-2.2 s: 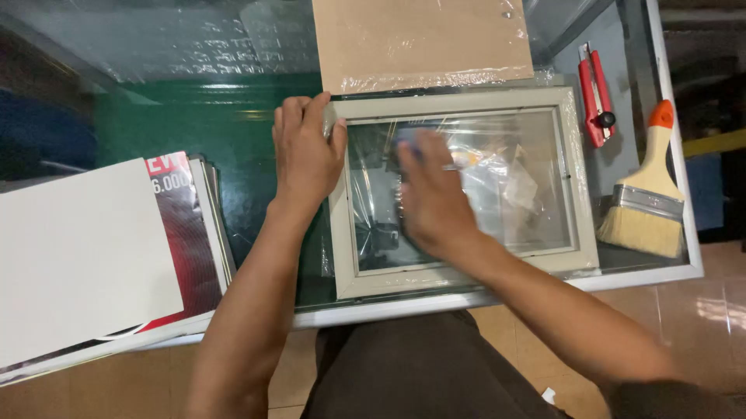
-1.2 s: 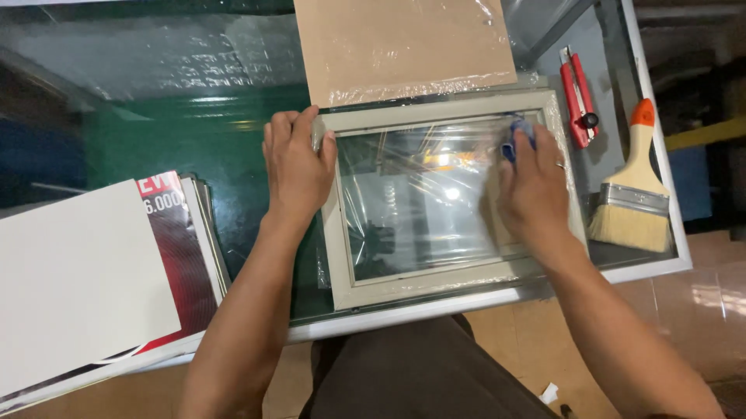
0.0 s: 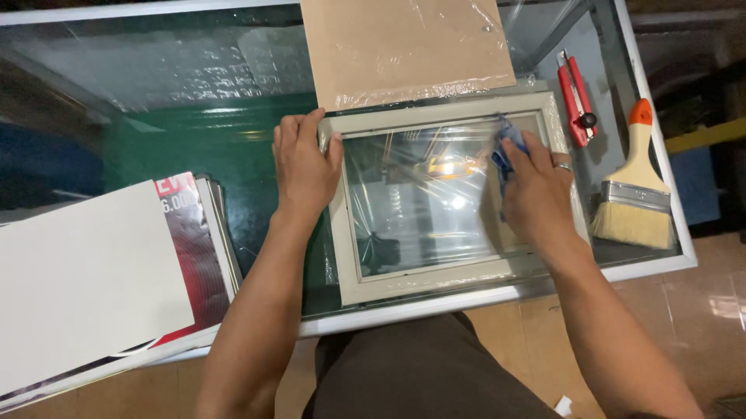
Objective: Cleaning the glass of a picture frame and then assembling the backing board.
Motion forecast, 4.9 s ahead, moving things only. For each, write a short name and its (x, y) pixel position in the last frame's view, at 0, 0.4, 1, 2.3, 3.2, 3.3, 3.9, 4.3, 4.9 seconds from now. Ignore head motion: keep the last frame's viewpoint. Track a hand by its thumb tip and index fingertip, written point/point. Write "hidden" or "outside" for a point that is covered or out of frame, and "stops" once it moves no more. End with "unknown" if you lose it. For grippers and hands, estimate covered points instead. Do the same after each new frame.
blue denim cloth: (508, 151) (483, 227) (456, 214) (448, 250) (409, 140) (463, 141) (457, 158) (394, 165) (502, 173)
left hand: (335, 137)/(324, 112) (469, 236)/(465, 176) (442, 208)/(429, 212) (470, 272)/(452, 213) (412, 160)/(400, 130) (461, 161)/(453, 131) (448, 173)/(440, 150) (388, 184)/(384, 164) (493, 189)/(495, 170)
right hand: (510, 182)/(503, 144) (499, 225)/(489, 178) (499, 203)/(488, 209) (439, 211)/(453, 197) (542, 126)/(545, 103) (541, 129)/(543, 104) (540, 127)/(542, 109) (539, 127)/(541, 109) (531, 127)/(537, 108)

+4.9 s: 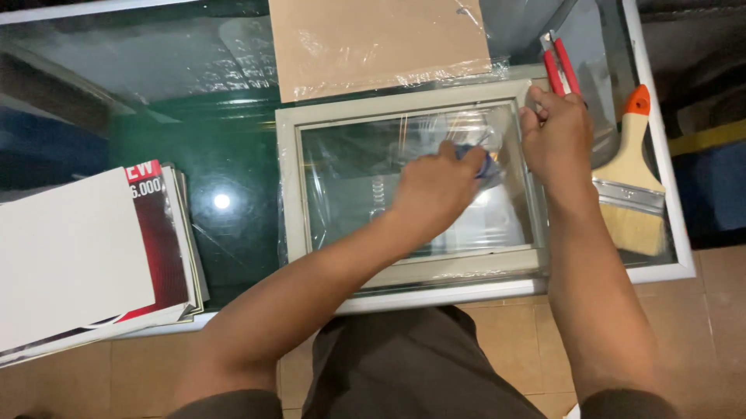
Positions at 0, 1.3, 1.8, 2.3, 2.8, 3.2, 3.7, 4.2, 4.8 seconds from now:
blue denim cloth: (478, 164) (531, 207) (357, 229) (403, 176) (400, 205) (492, 132) (469, 158) (303, 128) (474, 168)
left hand: (468, 181)/(471, 161) (517, 217)/(518, 206) (330, 227)/(363, 229) (382, 196)/(368, 101) (313, 120)/(298, 98) (310, 125)/(298, 98) (303, 124)/(295, 98) (286, 117)/(293, 100) (305, 122)/(299, 107)
right hand: (523, 114)/(531, 92) (526, 117)/(540, 92) (526, 123)/(537, 94) (416, 194)/(397, 103) (402, 228)/(404, 191) (499, 155)/(511, 121) (471, 179)/(477, 144) (323, 144)/(308, 127) (473, 192)/(476, 160)

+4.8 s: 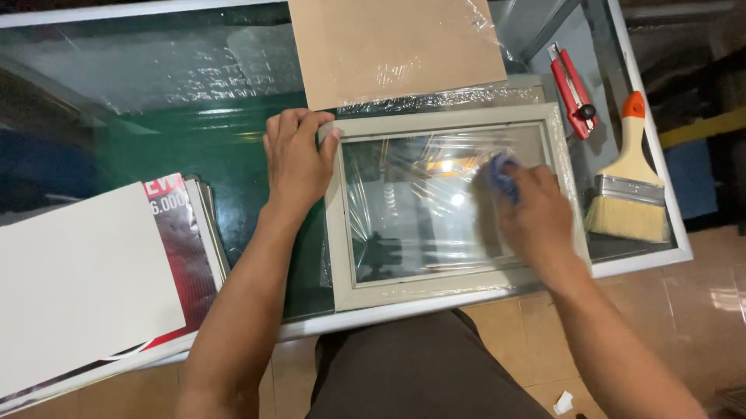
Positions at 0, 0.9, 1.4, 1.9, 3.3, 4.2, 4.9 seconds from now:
blue denim cloth: (504, 177) (435, 131) (514, 142) (504, 139) (471, 169) (467, 145) (351, 156)
right hand: (503, 199)/(506, 170) (421, 174)/(424, 142) (506, 169)/(519, 137) (490, 148)/(506, 152) (478, 209)/(480, 166) (464, 152)/(481, 152) (358, 195)/(347, 159)

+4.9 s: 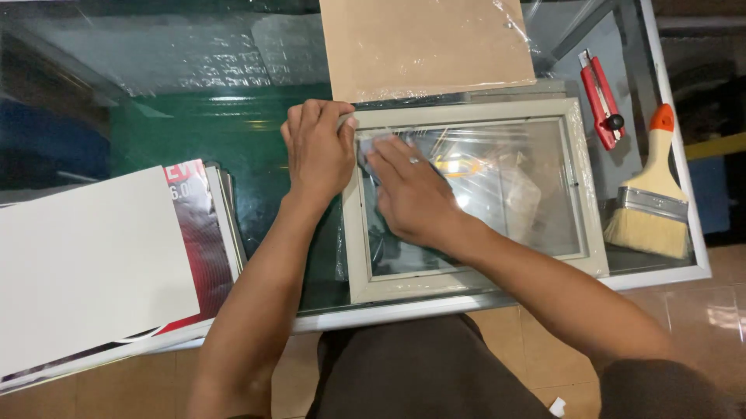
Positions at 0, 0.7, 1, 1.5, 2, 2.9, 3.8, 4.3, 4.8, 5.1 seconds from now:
blue denim cloth: (375, 149) (519, 194) (405, 192) (464, 146) (527, 141) (527, 167) (377, 186) (511, 170) (522, 135) (546, 148)
right hand: (380, 189)/(372, 152) (521, 224)/(507, 194) (373, 208)/(367, 172) (442, 174)/(449, 143) (510, 165)/(526, 138) (508, 199)/(525, 165) (388, 215)/(366, 191) (493, 203)/(502, 166) (512, 162)/(522, 128) (543, 172)/(546, 148)

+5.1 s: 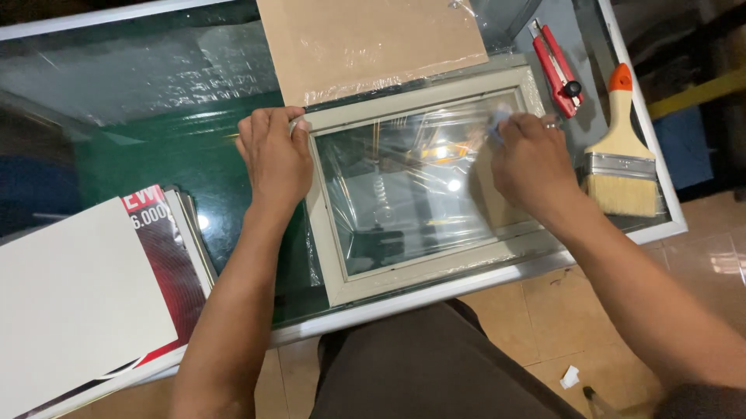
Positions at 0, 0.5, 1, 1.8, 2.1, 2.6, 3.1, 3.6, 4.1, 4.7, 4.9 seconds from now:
blue denim cloth: (501, 126) (374, 199) (496, 140) (337, 170) (499, 115) (320, 140) (507, 103) (542, 210) (419, 162) (323, 140) (340, 236)
right hand: (501, 151)/(501, 126) (378, 224)/(368, 204) (489, 170)/(499, 142) (335, 210)/(322, 177) (493, 149)/(499, 116) (331, 174)/(315, 148) (501, 130)/(504, 107) (557, 214)/(541, 210) (434, 178)/(420, 168) (335, 175)/(315, 154) (369, 260)/(342, 259)

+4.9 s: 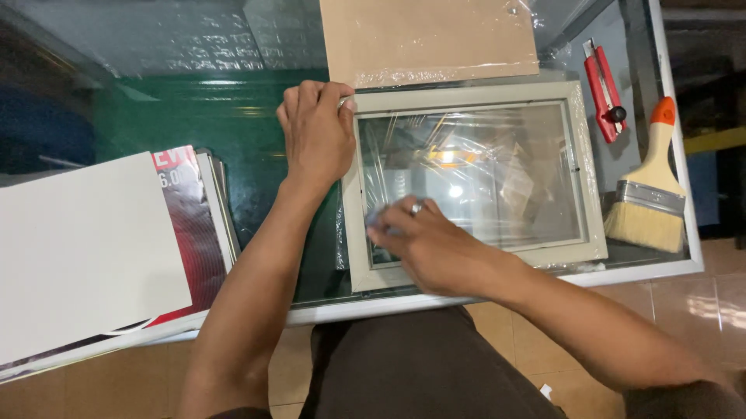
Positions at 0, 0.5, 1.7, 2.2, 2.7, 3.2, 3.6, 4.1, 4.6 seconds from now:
blue denim cloth: (378, 221) (379, 121) (578, 215) (429, 192) (367, 178) (412, 141) (544, 134) (477, 133) (422, 163)
left hand: (350, 107)/(350, 97) (350, 109)/(350, 99) (347, 105)/(347, 92) (348, 107)/(346, 99) (350, 110)/(347, 99) (351, 107)/(350, 99) (352, 106)/(352, 99) (349, 111)/(349, 90) (404, 297)/(347, 207)
right hand: (404, 250)/(375, 244) (378, 150)/(364, 121) (594, 228)/(577, 234) (433, 200)/(418, 194) (368, 202)/(353, 178) (391, 180)/(395, 138) (537, 145)/(554, 115) (474, 143)/(478, 104) (416, 193)/(416, 142)

